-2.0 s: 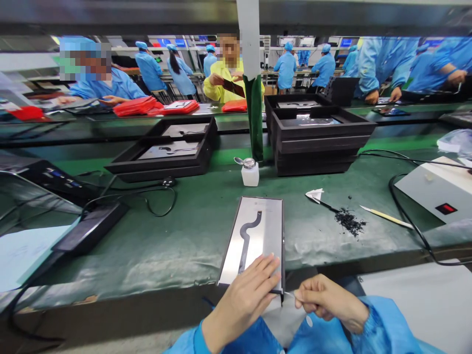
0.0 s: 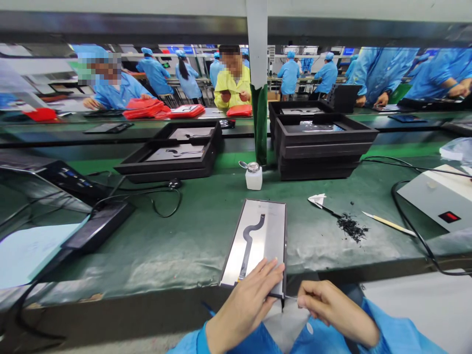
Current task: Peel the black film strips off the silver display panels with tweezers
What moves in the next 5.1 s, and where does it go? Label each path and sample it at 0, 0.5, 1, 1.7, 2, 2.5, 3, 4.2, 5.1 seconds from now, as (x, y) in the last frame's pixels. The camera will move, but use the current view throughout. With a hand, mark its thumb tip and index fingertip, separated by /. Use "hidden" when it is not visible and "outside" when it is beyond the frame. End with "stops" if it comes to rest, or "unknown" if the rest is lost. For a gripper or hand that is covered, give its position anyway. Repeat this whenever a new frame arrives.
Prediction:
silver display panel with black front: (257, 247) (256, 248) (256, 247) (256, 247) (256, 247) (255, 247) (255, 247) (263, 236) (263, 236)
metal tweezers: (295, 298) (295, 298) (295, 298) (295, 298) (297, 298) (296, 298) (297, 297) (322, 262) (361, 247)
left hand: (271, 290)/(286, 273) (271, 290)/(285, 274) (269, 289)/(285, 272) (270, 290)/(286, 269) (270, 289)/(285, 269) (271, 290)/(285, 270) (271, 290)/(285, 268) (295, 264)/(299, 257) (330, 210)/(328, 220)
right hand: (294, 298)/(306, 310) (291, 294)/(304, 310) (290, 295)/(304, 308) (291, 297)/(302, 304) (293, 291)/(302, 305) (295, 293)/(301, 309) (295, 289)/(299, 306) (318, 264)/(318, 268) (368, 247)/(359, 250)

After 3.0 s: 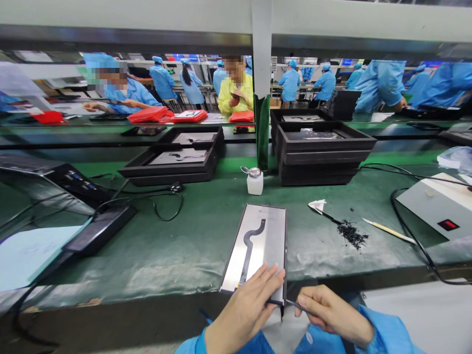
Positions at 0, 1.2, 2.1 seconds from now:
silver display panel with black front: (256, 252) (264, 242) (264, 242)
metal tweezers: (297, 305) (322, 268) (361, 254)
black film strip: (282, 311) (289, 304) hidden
left hand: (271, 297)/(286, 274) (296, 271)/(300, 263) (331, 216)/(328, 226)
right hand: (295, 296)/(299, 314) (319, 270)/(319, 275) (369, 254)/(359, 257)

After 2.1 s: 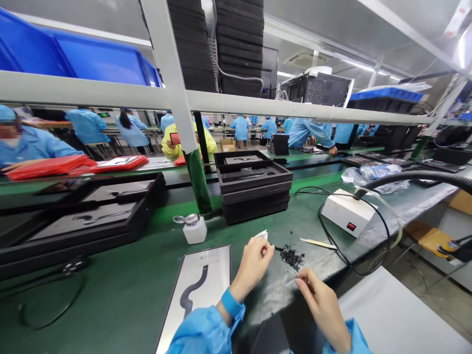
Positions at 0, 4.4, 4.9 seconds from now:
silver display panel with black front: (198, 298) (205, 325) (178, 277)
metal tweezers: (297, 278) (310, 254) (310, 254)
left hand: (270, 247)/(269, 259) (159, 348)/(187, 315) (162, 292)/(174, 276)

